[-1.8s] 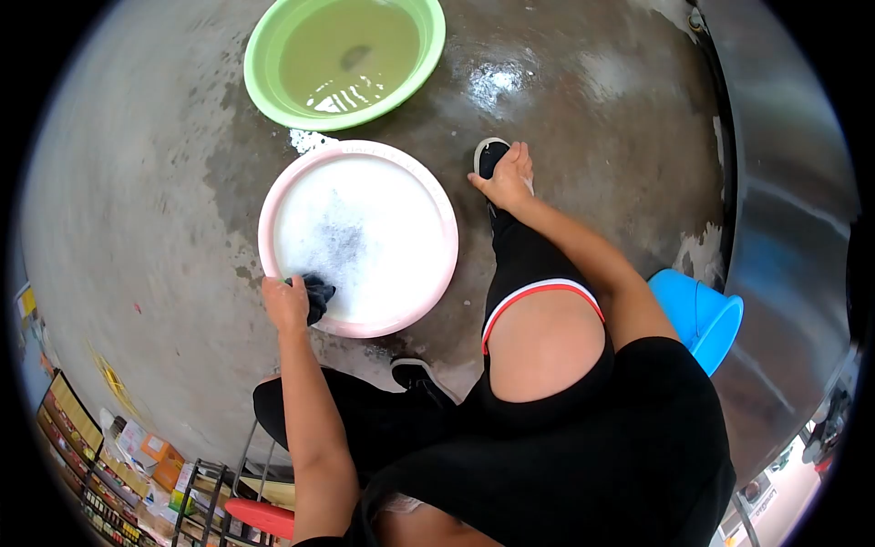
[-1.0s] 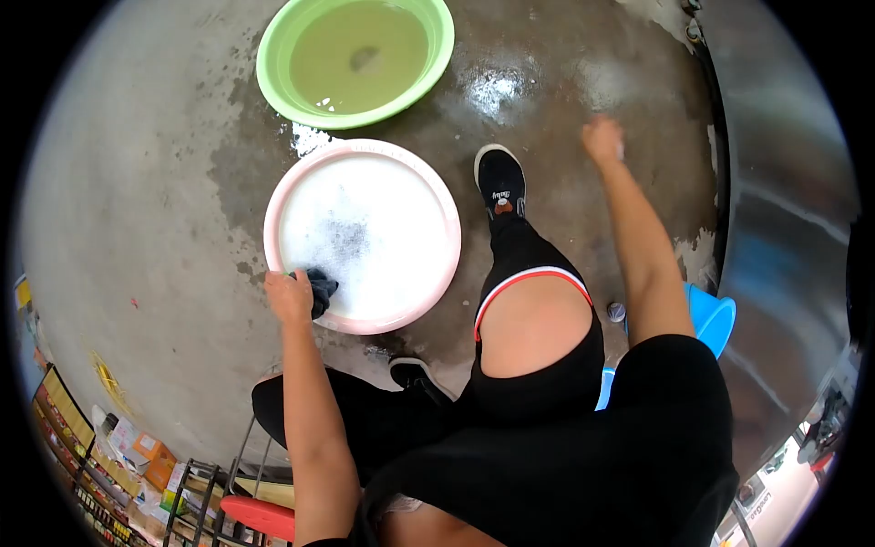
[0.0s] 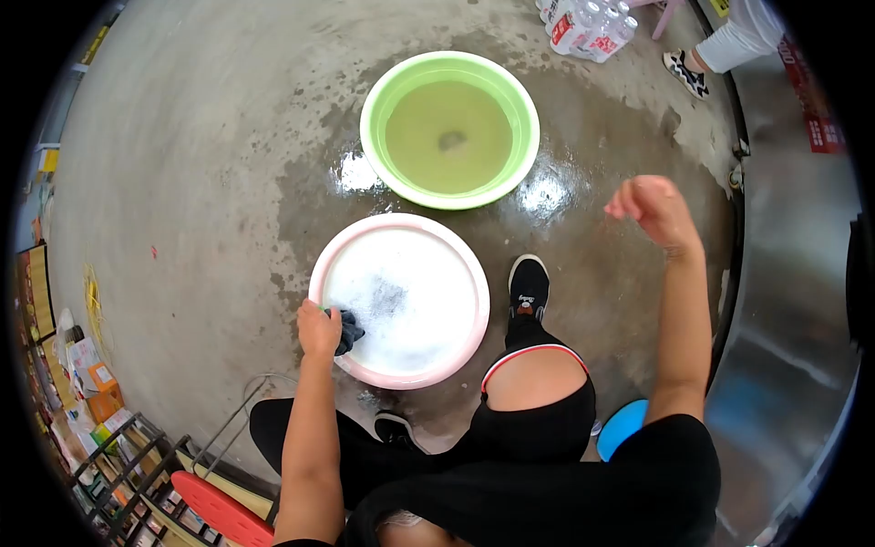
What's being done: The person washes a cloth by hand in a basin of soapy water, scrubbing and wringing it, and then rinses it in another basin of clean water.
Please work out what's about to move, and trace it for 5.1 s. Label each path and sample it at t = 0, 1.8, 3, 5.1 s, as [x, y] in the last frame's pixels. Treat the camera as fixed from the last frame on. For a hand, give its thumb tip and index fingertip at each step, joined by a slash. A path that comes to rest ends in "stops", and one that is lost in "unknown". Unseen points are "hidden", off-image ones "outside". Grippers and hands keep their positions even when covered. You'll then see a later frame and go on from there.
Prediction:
green and grey cloth: [347, 330] [330, 323] [286, 441] [279, 408]
left hand: [332, 311]/[312, 306] [329, 297]/[326, 288] [269, 436]/[272, 432] [262, 400]/[259, 393]
right hand: [608, 191]/[611, 205] [489, 97]/[496, 85] [365, 405]/[367, 405] [293, 91]/[291, 104]

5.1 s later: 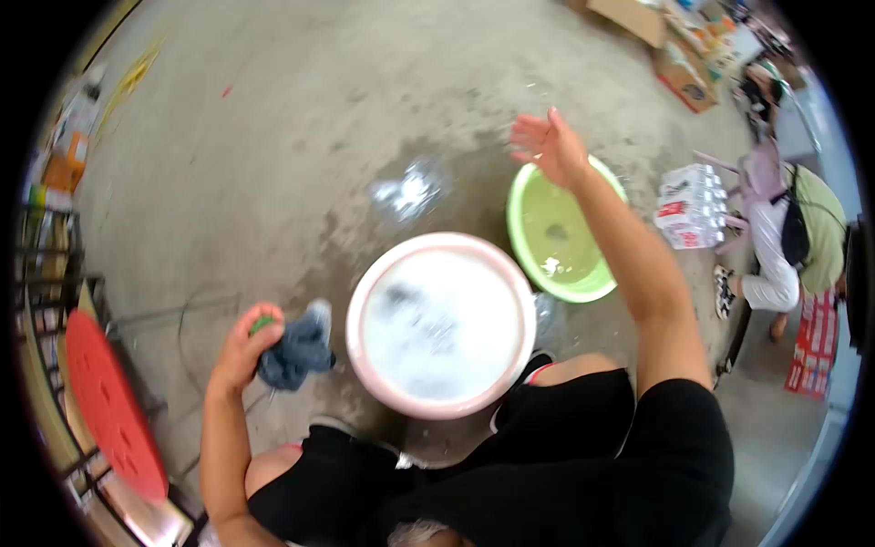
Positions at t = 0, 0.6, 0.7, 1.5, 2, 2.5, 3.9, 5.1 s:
green and grey cloth: [294, 351] [474, 338] [485, 334] [470, 293] [422, 321] [432, 329] [428, 326] [426, 344]
left hand: [280, 328]/[280, 319] [483, 320]/[477, 317] [495, 315]/[489, 312] [459, 269]/[473, 261] [396, 307]/[416, 308] [430, 289]/[442, 294] [420, 300]/[433, 299] [413, 297]/[436, 305]
right hand: [545, 109]/[523, 112] [554, 229]/[561, 224] [569, 213]/[570, 218] [489, 276]/[477, 256] [451, 318]/[447, 308] [437, 371]/[428, 355] [437, 347]/[426, 336] [440, 380]/[430, 366]

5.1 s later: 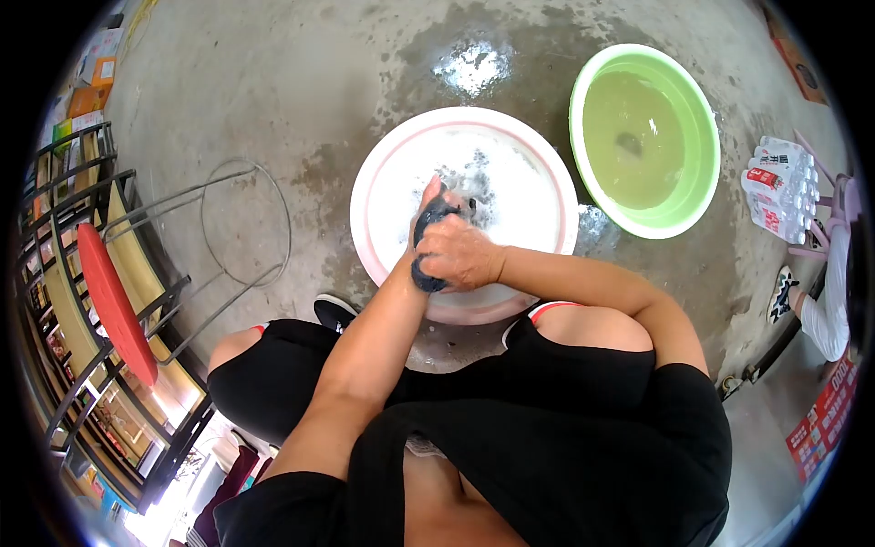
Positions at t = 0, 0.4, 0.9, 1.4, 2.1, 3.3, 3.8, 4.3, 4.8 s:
green and grey cloth: [433, 239] [449, 193] [438, 213] [438, 223] [453, 247] [454, 236] [450, 228] [452, 219] [448, 226]
left hand: [432, 179]/[457, 193] [410, 186]/[431, 186] [432, 187]/[455, 196] [425, 199]/[444, 197] [443, 213]/[456, 212] [417, 205]/[420, 182] [415, 214]/[407, 189] [388, 176]/[383, 170] [428, 211]/[412, 192]
right hand: [439, 286]/[429, 268] [463, 185]/[471, 165] [429, 250]/[432, 229] [444, 207]/[452, 197] [459, 213]/[455, 201] [507, 235]/[528, 201] [517, 251]/[507, 230] [541, 287]/[525, 257] [468, 242]/[475, 233]

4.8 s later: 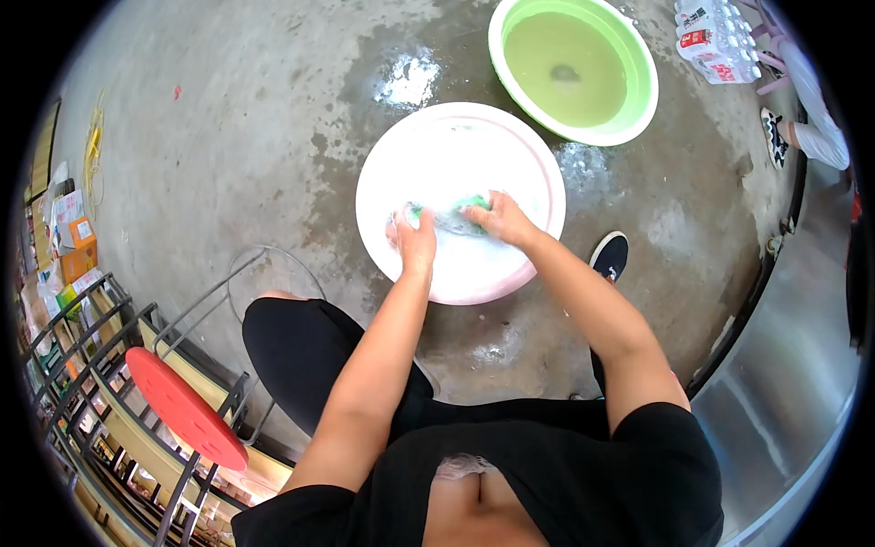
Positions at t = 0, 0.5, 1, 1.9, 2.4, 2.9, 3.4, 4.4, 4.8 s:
green and grey cloth: [448, 216] [418, 243] [456, 216] [422, 246] [443, 219] [462, 222] [459, 226] [462, 245] [460, 216]
left hand: [426, 212]/[406, 204] [427, 196]/[438, 208] [422, 205]/[433, 208] [429, 203]/[437, 208] [413, 207]/[423, 209] [442, 208]/[463, 207] [454, 213]/[464, 207] [464, 244]/[481, 240] [487, 239]/[484, 243]
right hand: [470, 220]/[473, 211] [404, 284]/[403, 261] [472, 191]/[480, 180] [414, 264]/[417, 240] [460, 204]/[467, 195] [474, 182]/[462, 185] [450, 200]/[441, 187] [446, 231]/[427, 213] [430, 202]/[447, 196]

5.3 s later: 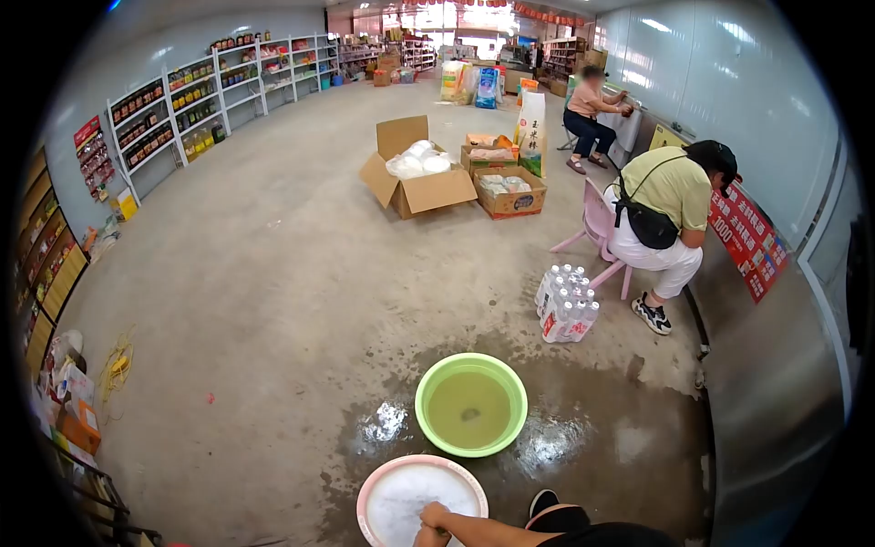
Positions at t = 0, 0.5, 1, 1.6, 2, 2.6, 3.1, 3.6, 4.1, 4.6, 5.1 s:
green and grey cloth: [413, 530] outside outside hidden hidden hidden hidden hidden [573, 501] [463, 397] [455, 396]
left hand: [455, 529]/[441, 524] outside/[411, 545] outside unknown
right hand: [422, 521]/[426, 518] [424, 527]/[434, 519] outside unknown

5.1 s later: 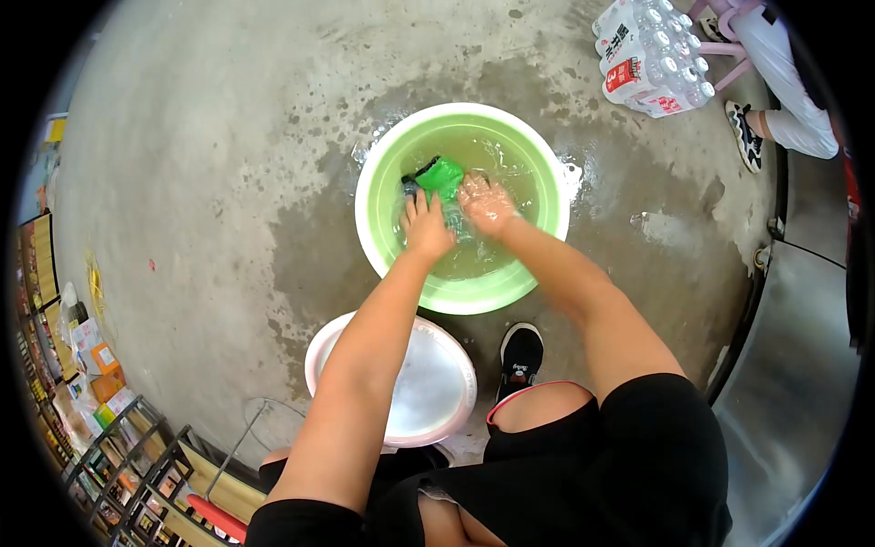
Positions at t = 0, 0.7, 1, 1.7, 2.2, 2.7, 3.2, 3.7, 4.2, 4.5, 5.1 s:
green and grey cloth: [437, 182] [432, 230] [450, 207] [425, 245] [438, 206] [437, 206] [419, 231] [427, 208] [443, 206] [457, 216] [464, 233]
left hand: [443, 229]/[431, 189] [431, 193]/[453, 199] [423, 196]/[432, 197] [439, 193]/[448, 197] [425, 211]/[410, 206] [413, 204]/[433, 208] [449, 222]/[442, 215] [506, 232]/[518, 233] [426, 211]/[432, 208] [438, 208]/[456, 201] [473, 222]/[483, 222]
right hand: [470, 203]/[469, 182] [421, 256]/[423, 243] [457, 185]/[456, 179] [414, 284]/[414, 264] [456, 193]/[461, 179] [440, 198]/[450, 185] [425, 236]/[425, 218] [448, 203]/[440, 187] [451, 211]/[460, 191] [465, 182]/[463, 178] [444, 204]/[448, 197]

